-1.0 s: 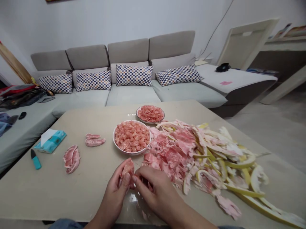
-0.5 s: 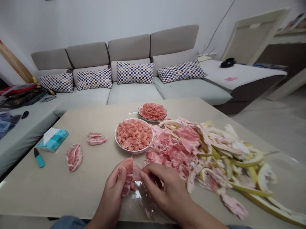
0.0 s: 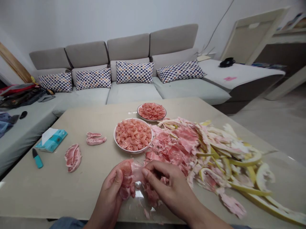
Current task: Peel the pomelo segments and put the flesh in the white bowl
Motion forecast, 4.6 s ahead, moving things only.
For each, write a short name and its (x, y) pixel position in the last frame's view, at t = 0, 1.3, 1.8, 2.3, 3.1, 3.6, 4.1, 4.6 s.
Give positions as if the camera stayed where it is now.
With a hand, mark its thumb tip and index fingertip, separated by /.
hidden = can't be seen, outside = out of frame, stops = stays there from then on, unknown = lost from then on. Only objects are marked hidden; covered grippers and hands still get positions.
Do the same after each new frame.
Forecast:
pink pomelo segment: (127, 177) (130, 184) (128, 187) (125, 176) (130, 181) (133, 187) (133, 188) (117, 175)
thin pink pomelo membrane: hidden (153, 188) (148, 193) (152, 186) hidden hidden hidden hidden
left hand: (123, 167)/(132, 161) (129, 178)/(138, 178) (127, 177)/(130, 193) (121, 166)/(129, 171) (129, 171)/(135, 179) (130, 177)/(132, 192) (130, 178)/(133, 185) (114, 163)/(119, 159)
right hand: (143, 169)/(146, 183) (138, 182)/(135, 170) (140, 171)/(140, 177) (141, 145)/(139, 144) (135, 180)/(137, 181) (137, 182)/(146, 188) (139, 182)/(144, 194) (153, 168)/(146, 167)

